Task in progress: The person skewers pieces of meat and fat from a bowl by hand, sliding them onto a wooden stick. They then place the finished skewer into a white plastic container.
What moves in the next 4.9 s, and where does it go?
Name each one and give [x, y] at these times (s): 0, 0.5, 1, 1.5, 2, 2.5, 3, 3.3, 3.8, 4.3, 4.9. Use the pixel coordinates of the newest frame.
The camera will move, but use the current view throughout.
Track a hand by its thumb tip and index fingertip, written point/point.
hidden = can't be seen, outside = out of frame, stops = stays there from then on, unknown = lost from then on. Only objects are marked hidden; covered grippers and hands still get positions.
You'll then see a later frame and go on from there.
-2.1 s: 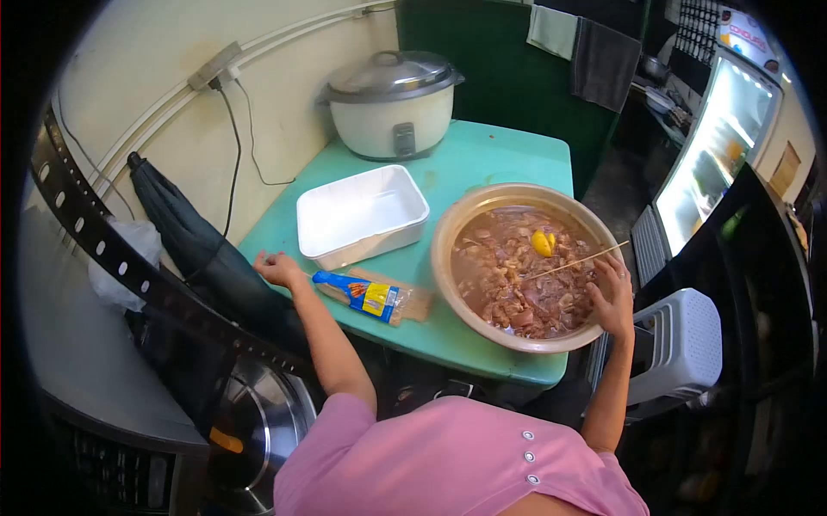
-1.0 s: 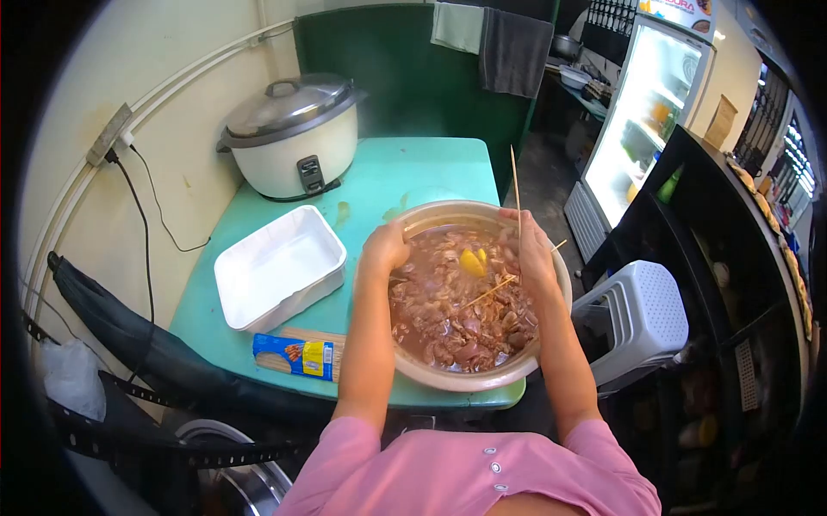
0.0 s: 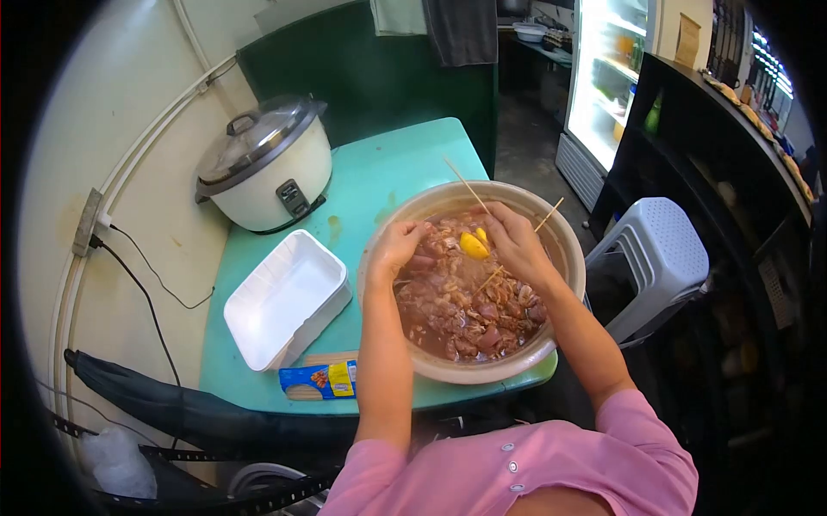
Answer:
wooden skewer: [479, 200] [455, 225] [450, 244] [453, 236] [445, 240] [448, 242] [449, 241] [450, 241] [451, 236] [451, 238] [453, 231]
pinkish raw meat piece: [421, 228] [423, 222] [414, 218] [420, 209] [412, 211] [414, 210] [415, 209] [417, 211] [425, 209] [426, 206] [436, 211]
left hand: [432, 229]/[433, 230] [423, 217]/[416, 215] [410, 206]/[399, 202] [405, 205]/[402, 202] [403, 200]/[390, 200] [403, 199]/[390, 200] [407, 200]/[392, 199] [410, 200]/[393, 199] [411, 197]/[408, 195] [405, 195]/[423, 195] [419, 198]/[434, 198]
right hand: [487, 217]/[480, 211] [475, 240]/[469, 235] [474, 259]/[465, 248] [472, 255]/[466, 238] [467, 259]/[460, 243] [471, 256]/[462, 244] [471, 257]/[461, 241] [467, 255]/[460, 241] [466, 251]/[457, 236] [463, 250]/[456, 237] [465, 246]/[453, 225]

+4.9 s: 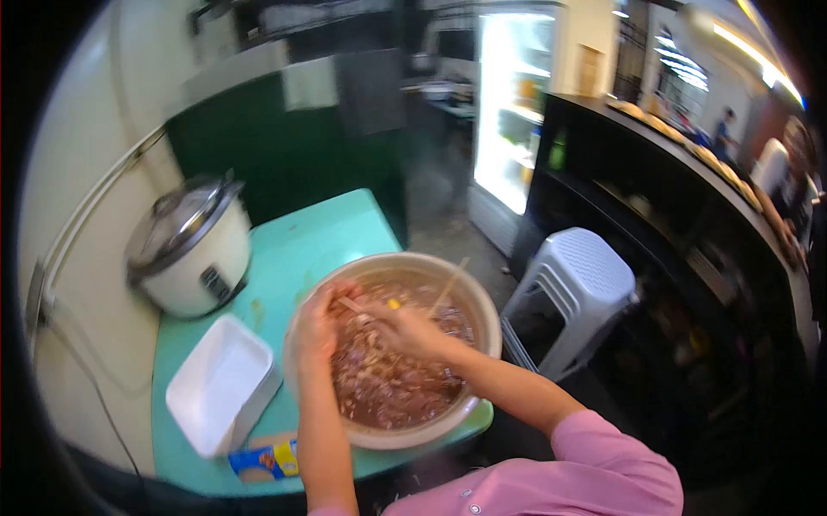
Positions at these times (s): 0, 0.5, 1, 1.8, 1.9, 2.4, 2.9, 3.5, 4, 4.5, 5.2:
wooden skewer: [362, 308] [360, 313] [356, 300] [353, 294] [354, 294] [348, 288] [342, 282] [345, 277] [346, 283] [344, 285] [346, 314]
pinkish raw meat piece: [344, 292] [322, 293] [355, 293] [361, 294] [361, 293] [372, 296] [363, 294] [365, 291] [366, 294] [364, 295] [306, 295]
left hand: [327, 281]/[341, 280] [306, 280]/[316, 275] [338, 281]/[350, 282] [351, 282]/[361, 280] [352, 282]/[362, 280] [362, 285]/[372, 279] [350, 284]/[364, 283] [341, 280]/[358, 284] [353, 284]/[368, 287] [366, 291]/[372, 287] [297, 287]/[304, 285]
right hand: [375, 321]/[361, 303] [387, 323]/[384, 317] [385, 316]/[378, 307] [382, 313]/[377, 308] [383, 312]/[378, 307] [384, 308]/[379, 297] [380, 305]/[376, 303] [383, 304]/[384, 304] [384, 305]/[388, 303] [382, 305]/[386, 303] [377, 322]/[371, 315]

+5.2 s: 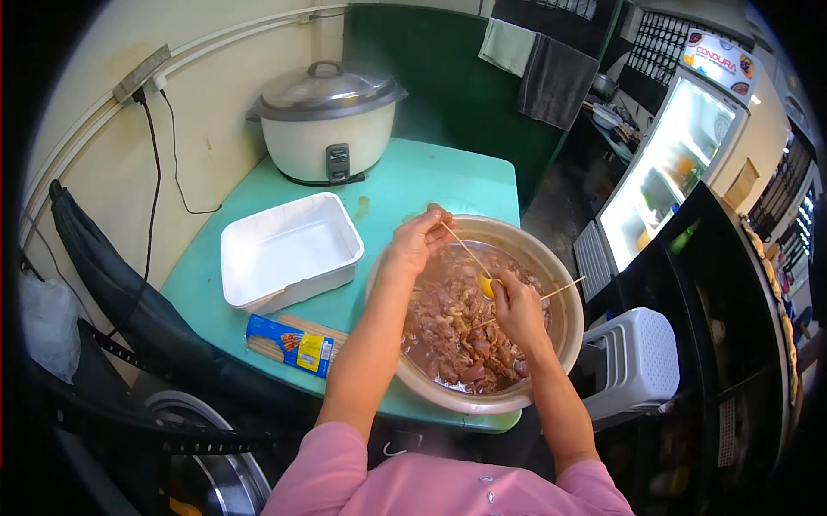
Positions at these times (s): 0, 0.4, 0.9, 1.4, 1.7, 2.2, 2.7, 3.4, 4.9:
wooden skewer: [473, 258] [468, 256] [466, 256] [469, 260] [471, 259] [473, 264] [475, 247] [489, 234] [498, 227]
pinkish raw meat piece: [439, 219] [431, 219] [426, 218] [434, 217] [437, 219] [439, 228] [468, 240] [500, 258] [511, 252]
left hand: [437, 207]/[442, 209] [426, 201]/[431, 205] [423, 199]/[425, 205] [432, 204]/[435, 207] [434, 204]/[438, 208] [434, 205]/[440, 211] [468, 220]/[474, 228] [507, 246]/[507, 250] [461, 244]/[460, 233]
right hand: [497, 281]/[494, 273] [495, 285]/[491, 275] [492, 284]/[490, 277] [488, 285]/[488, 279] [490, 284]/[490, 276] [491, 285]/[489, 276] [497, 277]/[496, 269] [510, 271]/[510, 270] [522, 268]/[516, 268]

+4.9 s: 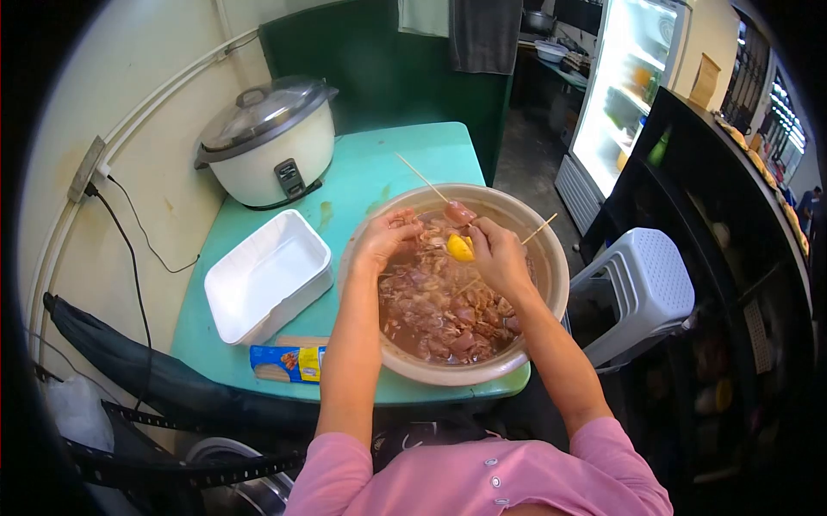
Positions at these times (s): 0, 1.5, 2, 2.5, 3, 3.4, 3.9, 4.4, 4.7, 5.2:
wooden skewer: [438, 192] [440, 194] [439, 198] [432, 215] [423, 226] stops
pinkish raw meat piece: [459, 213] [461, 213] [458, 216] [453, 227] [450, 237] stops
pinkish raw meat piece: hidden [428, 243] [406, 225] [400, 212] [383, 209] stops
left hand: [415, 219]/[413, 208] [428, 245]/[423, 243] [408, 212]/[408, 209] [404, 206]/[402, 200] [381, 199]/[381, 198] stops
right hand: [474, 226]/[470, 227] [475, 225]/[472, 225] [473, 227]/[472, 229] [466, 237]/[463, 236] [466, 244]/[466, 246] [470, 243]/[469, 246] [470, 243]/[468, 245] stops

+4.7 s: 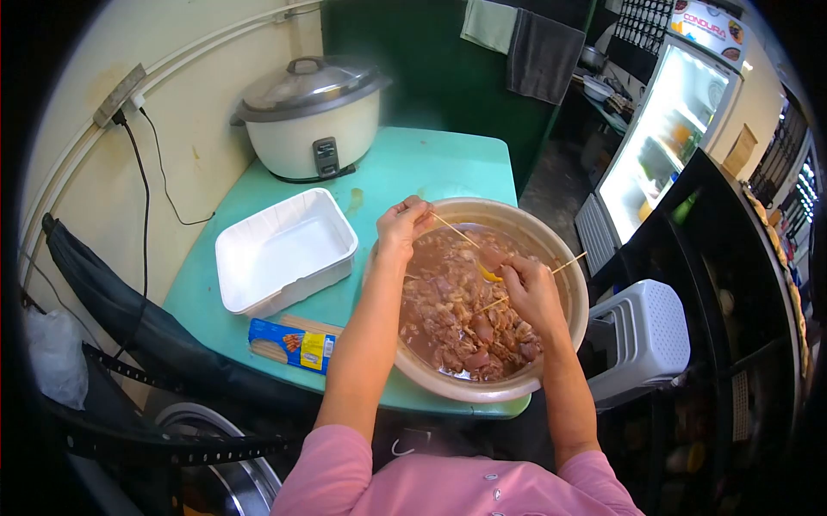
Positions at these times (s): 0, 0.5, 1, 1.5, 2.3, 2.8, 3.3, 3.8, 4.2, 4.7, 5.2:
wooden skewer: [472, 241] [470, 242] [469, 243] [472, 238] [469, 245] [470, 245] [468, 247] [466, 249] [468, 248] [477, 234] [483, 222]
pinkish raw meat piece: [424, 212] [424, 210] [428, 215] [437, 210] [432, 214] [439, 217] [430, 213] [433, 213] [438, 216] [473, 229] [488, 228]
left hand: [424, 198]/[421, 199] [427, 199]/[422, 198] [429, 200]/[428, 200] [411, 194]/[442, 204] [428, 197]/[432, 200] [431, 198]/[440, 203] [416, 193]/[427, 198] [420, 195]/[430, 198] [427, 196]/[437, 201] [467, 208]/[474, 211] [483, 211]/[496, 217]
right hand: [508, 266]/[504, 266] [504, 266]/[500, 265] [501, 268]/[497, 263] [505, 263]/[500, 261] [500, 270]/[495, 265] [498, 271]/[493, 265] [497, 270]/[500, 274] [492, 274]/[492, 273] [492, 272]/[490, 268] [500, 264]/[499, 265] [508, 257]/[503, 253]

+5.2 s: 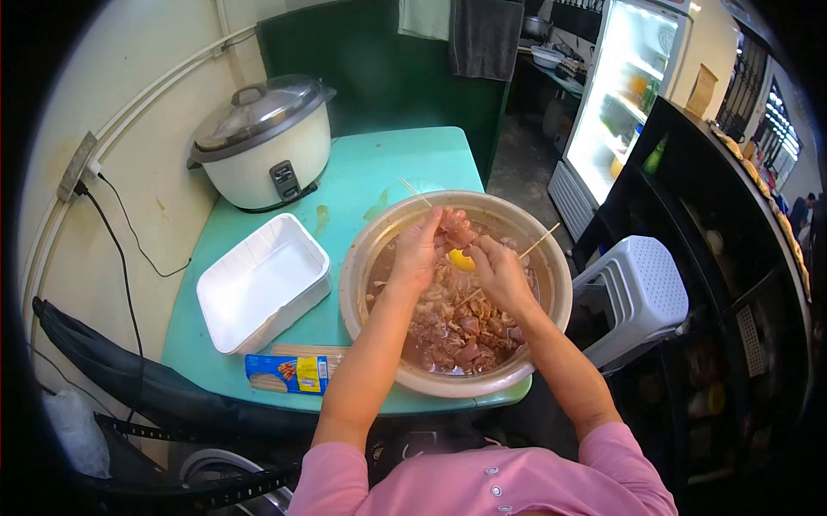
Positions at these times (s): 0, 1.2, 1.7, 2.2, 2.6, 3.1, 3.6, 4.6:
wooden skewer: [443, 217] [442, 205] [431, 217] [431, 244] [426, 251] [427, 250] [428, 246] [438, 217]
pinkish raw meat piece: [461, 236] [463, 232] [451, 240] [444, 258] [438, 263] [440, 260] [441, 257] [454, 239]
pinkish raw meat piece: [450, 222] [447, 216] [436, 220] [409, 221] [392, 220] [390, 215] [396, 216] [445, 220]
left hand: [440, 205]/[455, 208] [432, 207]/[445, 201] [421, 204]/[435, 207] [391, 205]/[405, 208] [370, 207]/[383, 204] [372, 199]/[381, 202] [380, 199]/[388, 202] [434, 204]/[443, 207]
right hand: [474, 247]/[470, 243] [477, 245]/[474, 246] [468, 253]/[464, 248] [461, 266]/[457, 263] [454, 274]/[452, 272] [457, 271]/[450, 266] [461, 271]/[454, 265] [470, 251]/[466, 249]

